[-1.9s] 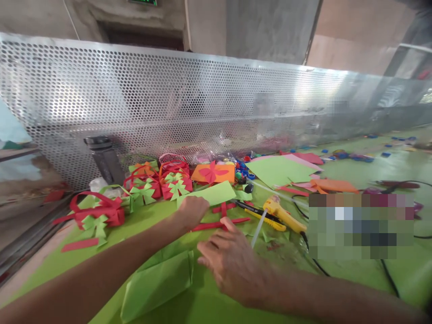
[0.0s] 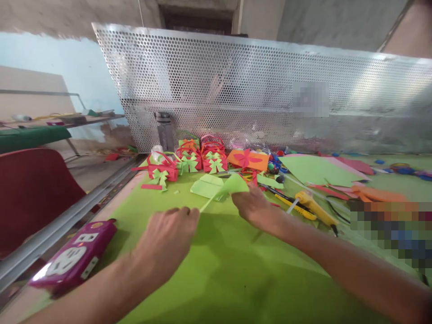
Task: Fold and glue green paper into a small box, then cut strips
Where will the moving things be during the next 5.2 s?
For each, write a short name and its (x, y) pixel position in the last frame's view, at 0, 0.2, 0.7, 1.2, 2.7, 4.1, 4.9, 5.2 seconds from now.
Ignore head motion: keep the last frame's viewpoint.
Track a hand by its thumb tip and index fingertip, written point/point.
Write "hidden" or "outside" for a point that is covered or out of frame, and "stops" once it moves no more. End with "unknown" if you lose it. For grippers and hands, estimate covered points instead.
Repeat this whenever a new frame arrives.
long green paper sheet: (225, 190) (211, 229) (207, 226) (208, 223) (207, 228) (208, 229) (217, 254) (210, 236)
left hand: (177, 223)/(186, 228) (177, 249)/(190, 253) (198, 255)/(200, 255) unknown

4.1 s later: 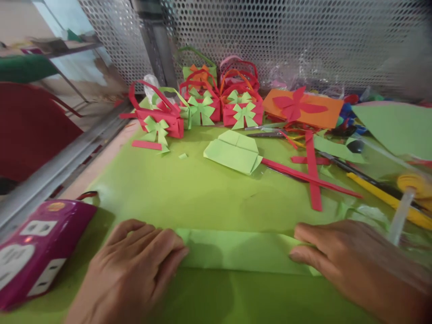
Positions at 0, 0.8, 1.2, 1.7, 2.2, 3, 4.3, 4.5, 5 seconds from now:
long green paper sheet: (240, 251) (243, 253) (241, 252) (240, 251) (240, 248) (249, 247) (239, 241) (240, 243) (238, 235)
right hand: (289, 247)/(317, 262) (291, 247)/(307, 256) (294, 247)/(308, 257) (296, 245)/(313, 261) (294, 246)/(313, 261) (312, 243)/(318, 258) (291, 286)/(257, 242) (307, 307)/(268, 251) (365, 308)/(322, 257)

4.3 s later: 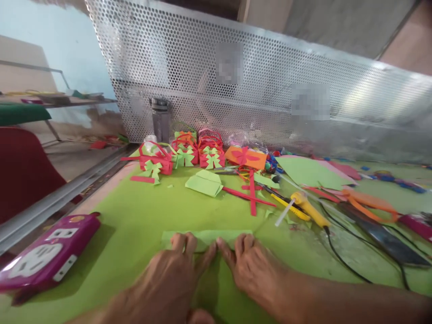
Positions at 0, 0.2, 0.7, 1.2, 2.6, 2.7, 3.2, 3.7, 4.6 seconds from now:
long green paper sheet: (208, 239) (208, 239) (208, 239) (210, 240) (210, 230) (208, 231) (207, 215) (207, 209) (222, 214)
left hand: (202, 313)/(210, 250) (214, 317)/(211, 250) unknown
right hand: (241, 266)/(220, 241) (246, 271)/(226, 244) (277, 267)/(257, 243) (258, 262)/(238, 244) (221, 228)/(218, 230) (220, 227)/(210, 230) (231, 214)/(223, 220) (234, 201)/(231, 194) (233, 216)/(231, 228)

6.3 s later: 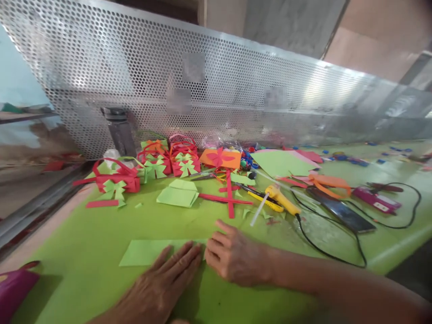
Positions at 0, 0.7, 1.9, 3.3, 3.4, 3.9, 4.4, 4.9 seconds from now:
long green paper sheet: (169, 251) (161, 249) (158, 243) stops
yellow and black utility knife: (262, 199) (262, 199) (261, 197) (219, 186) (219, 187) (220, 188) (219, 184) (217, 188)
left hand: outside/(206, 258) (195, 290)/(197, 243) (193, 277)/(192, 236) (193, 279)/(196, 238) stops
right hand: (214, 260)/(213, 257) (226, 208)/(230, 213) (242, 189)/(243, 184) (220, 185)/(219, 190) (221, 184)/(219, 186) (221, 190)/(220, 191) (218, 196)/(217, 193) (219, 193)/(221, 198)

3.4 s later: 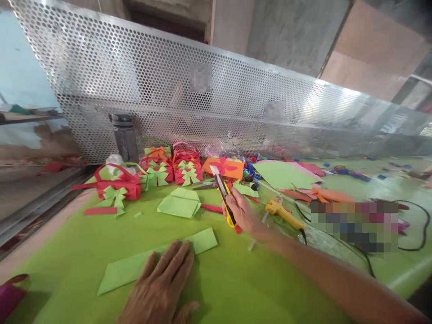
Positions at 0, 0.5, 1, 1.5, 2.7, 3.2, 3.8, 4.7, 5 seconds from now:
long green paper sheet: (159, 257) (159, 257) (160, 256) (159, 255) (158, 264) (157, 263) (181, 264) (173, 271) (170, 272)
yellow and black utility knife: (225, 199) (226, 200) (225, 195) (224, 200) (264, 254) (262, 259) (252, 251) (250, 256) (251, 258)
left hand: (193, 300)/(199, 253) (194, 296)/(197, 253) (193, 298)/(199, 252) (192, 299)/(199, 254) (163, 323)/(179, 264) outside/(181, 266) (202, 246)/(212, 224) unknown
right hand: (226, 195)/(223, 197) (226, 201)/(224, 202) (222, 207)/(221, 204) (224, 204)/(225, 210) (256, 255)/(248, 257) (254, 264)/(242, 261) (251, 251)/(242, 254) (252, 254)/(254, 262) (251, 258)/(252, 266)

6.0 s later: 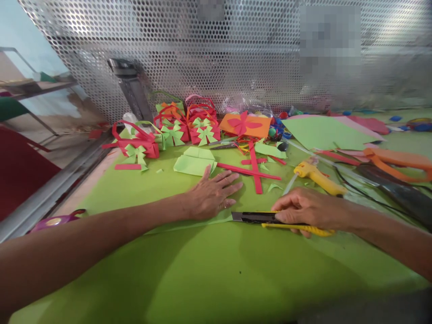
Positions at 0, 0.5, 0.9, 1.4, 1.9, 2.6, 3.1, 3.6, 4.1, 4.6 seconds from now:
long green paper sheet: (189, 225) (184, 232) (184, 232) (183, 232) (183, 232) (184, 234) (185, 236) (186, 237) (186, 236) (193, 232)
right hand: (275, 220)/(273, 225) (277, 213)/(268, 212) (276, 215)/(263, 210) (274, 217)/(260, 209) (271, 216)/(256, 210) (272, 216)/(258, 210) (272, 216)/(260, 211) (273, 216)/(257, 207) (269, 218)/(254, 213) (273, 216)/(259, 213)

